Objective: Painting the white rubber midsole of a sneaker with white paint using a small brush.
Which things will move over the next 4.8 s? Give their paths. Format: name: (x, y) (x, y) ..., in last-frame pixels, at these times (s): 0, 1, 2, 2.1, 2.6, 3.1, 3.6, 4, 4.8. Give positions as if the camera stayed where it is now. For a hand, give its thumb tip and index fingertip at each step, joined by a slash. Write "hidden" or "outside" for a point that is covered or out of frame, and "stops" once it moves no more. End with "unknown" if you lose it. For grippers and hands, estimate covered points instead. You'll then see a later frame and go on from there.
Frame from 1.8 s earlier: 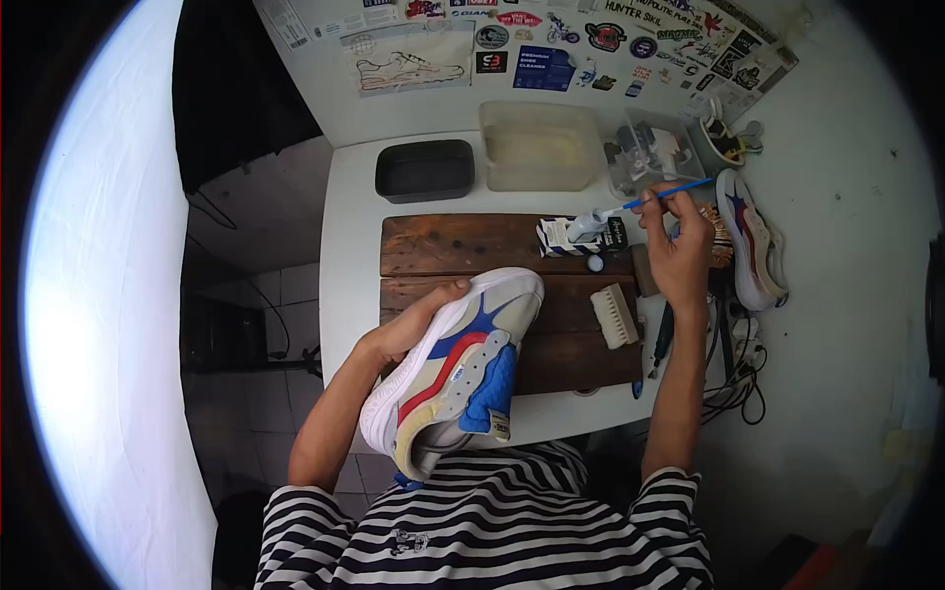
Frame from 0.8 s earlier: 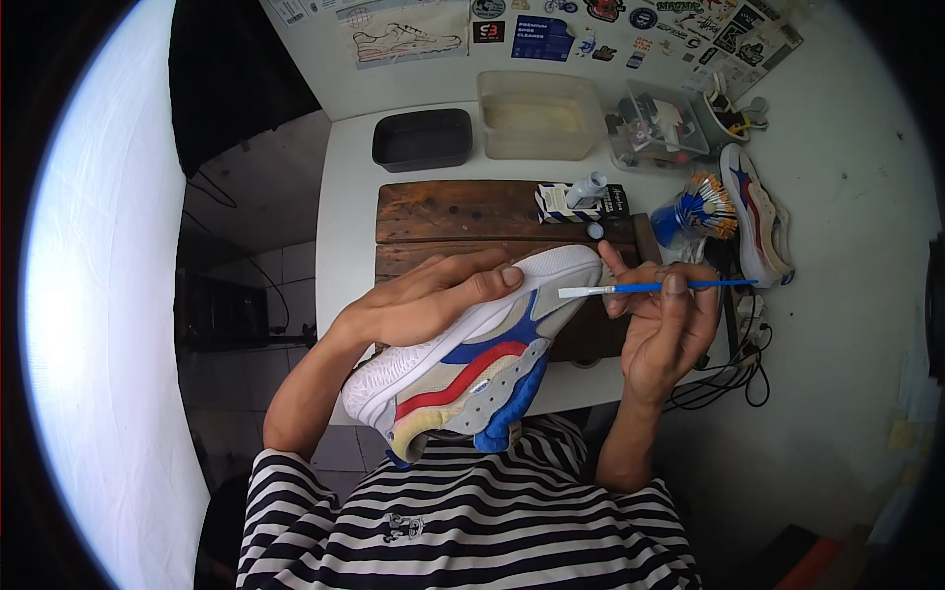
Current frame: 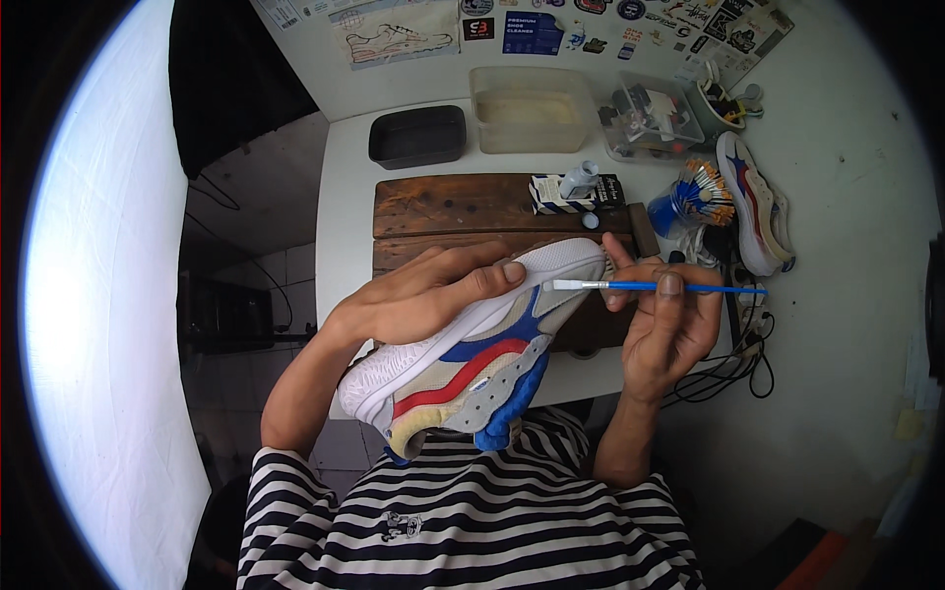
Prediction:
white sneaker with red and blue panels: (465, 354) (466, 351) (457, 349) stops
small blue paintbrush: (659, 288) (654, 293) (651, 288) (635, 282) (597, 293) (595, 295) (611, 281) (646, 141) (640, 144)
left hand: (518, 263)/(503, 273) (520, 263)/(503, 276) (503, 266)/(487, 272) (498, 266)/(479, 273) (490, 280)/(476, 287) (493, 280)/(474, 287) (495, 280)/(476, 286) (504, 275)/(483, 282) (505, 277)/(483, 281)
right hand: (672, 282)/(662, 272) (664, 285)/(657, 276) (645, 279)/(644, 269) (633, 276)/(630, 269) (589, 289)/(586, 284) (584, 290)/(583, 284) (603, 275)/(602, 273) (641, 140)/(646, 146) (630, 142)/(633, 145)

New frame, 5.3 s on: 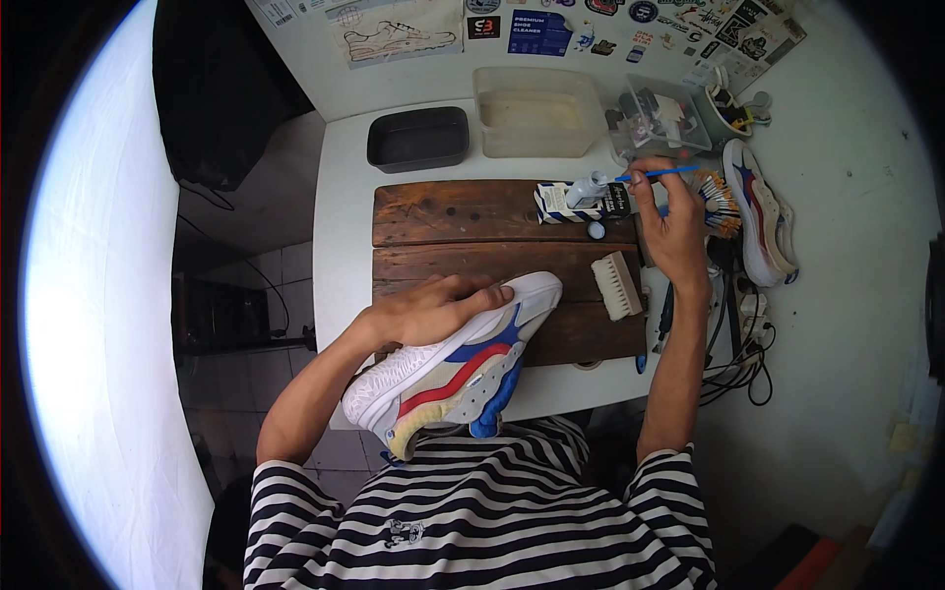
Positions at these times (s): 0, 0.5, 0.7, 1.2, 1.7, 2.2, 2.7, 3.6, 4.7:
small blue paintbrush: (650, 174) (664, 180) (676, 203) (618, 294) (618, 293) (618, 296) (617, 298) (627, 160) (677, 181)
right hand: (638, 176)/(639, 171) (653, 181)/(653, 175) (670, 201)/(663, 198) (619, 290)/(612, 286) (616, 289)/(609, 279) (612, 293)/(606, 278) (613, 293)/(607, 281) (615, 162)/(624, 168) (672, 175)/(667, 180)

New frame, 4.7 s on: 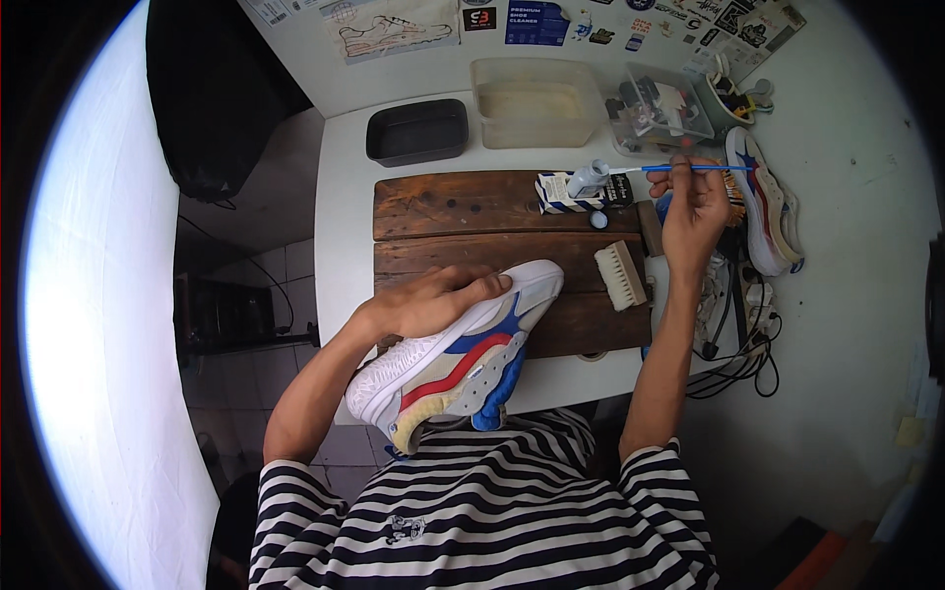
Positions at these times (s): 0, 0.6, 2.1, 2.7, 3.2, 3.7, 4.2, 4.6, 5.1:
small blue paintbrush: (678, 168) (609, 298) (609, 294) (616, 299) (620, 291) (630, 143) (652, 144) (652, 150) (649, 170)
right hand: (673, 162)/(668, 167) (609, 294)/(600, 286) (604, 289)/(598, 282) (608, 296)/(604, 288) (616, 285)/(614, 276) (621, 143)/(628, 148) (641, 143)/(645, 144) (644, 147)/(649, 148) (637, 170)/(640, 164)

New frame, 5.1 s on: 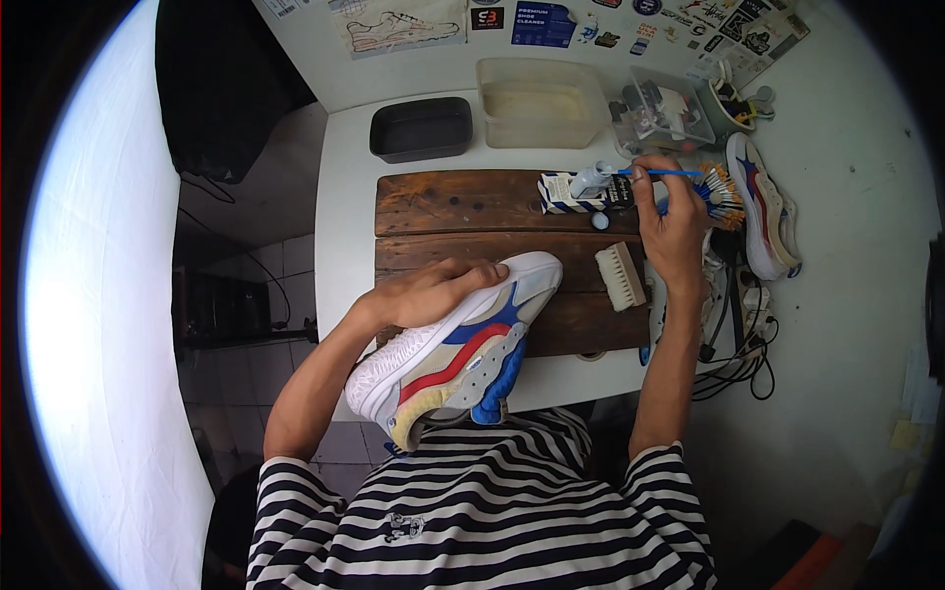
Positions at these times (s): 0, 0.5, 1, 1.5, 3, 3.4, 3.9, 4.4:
small blue paintbrush: (653, 173) (681, 189) (621, 289) (615, 297) (615, 296) (609, 303) (624, 296) (622, 290)
right hand: (641, 172)/(644, 167) (662, 189)/(664, 184) (618, 284)/(612, 277) (612, 291)/(607, 283) (609, 289)/(606, 284) (601, 298)/(600, 290) (616, 291)/(613, 285) (613, 285)/(611, 281)

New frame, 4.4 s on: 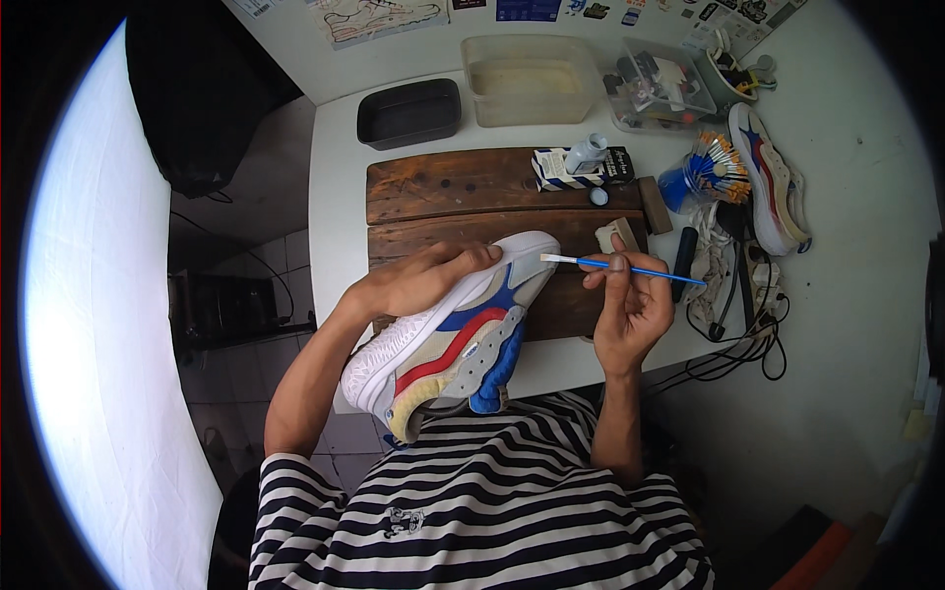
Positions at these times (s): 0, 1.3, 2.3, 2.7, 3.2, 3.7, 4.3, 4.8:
small blue paintbrush: (623, 268) (681, 182) (654, 118) (649, 146) (649, 229) (603, 276) stops
left hand: (490, 251)/(476, 260) (487, 246)/(482, 255) (485, 249)/(485, 252) (484, 249)/(483, 253) (483, 249)/(485, 254) (470, 253)/(477, 255) stops
right hand: (614, 263)/(611, 259) (668, 175)/(667, 177) (642, 115)/(648, 117) (636, 147)/(638, 141) (649, 224)/(639, 213) (601, 272)/(593, 266) (597, 271)/(590, 266) unknown

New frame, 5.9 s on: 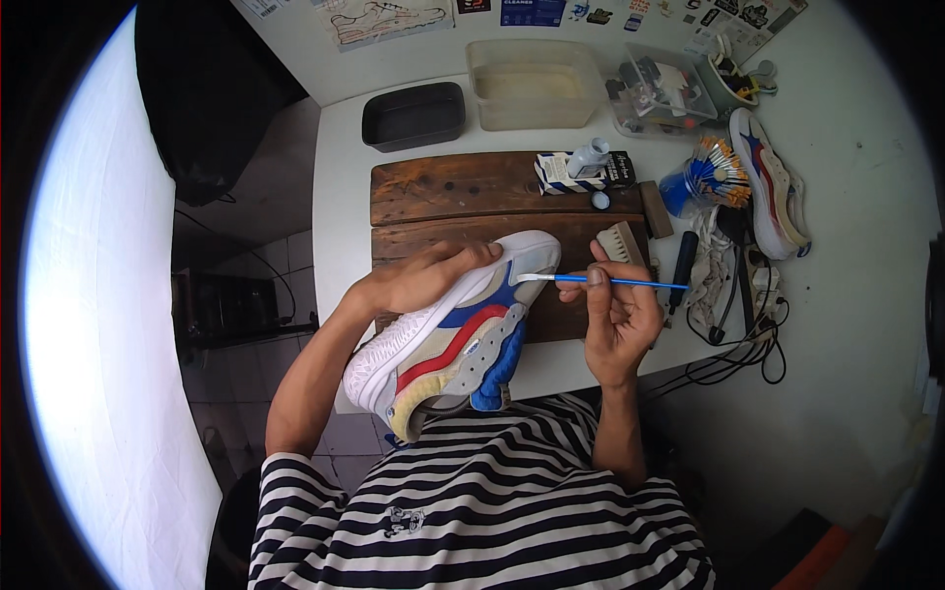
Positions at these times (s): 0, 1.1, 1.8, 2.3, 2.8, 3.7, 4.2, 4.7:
small blue paintbrush: (604, 280) (654, 130) (644, 119) (646, 133) (658, 147) (603, 281) (618, 273) (611, 279)
right hand: (593, 278)/(591, 272) (641, 130)/(647, 135) (631, 119)/(637, 123) (637, 133)/(640, 129) (647, 148)/(648, 141) (591, 276)/(593, 272) (606, 268)/(606, 264) (595, 273)/(599, 271)

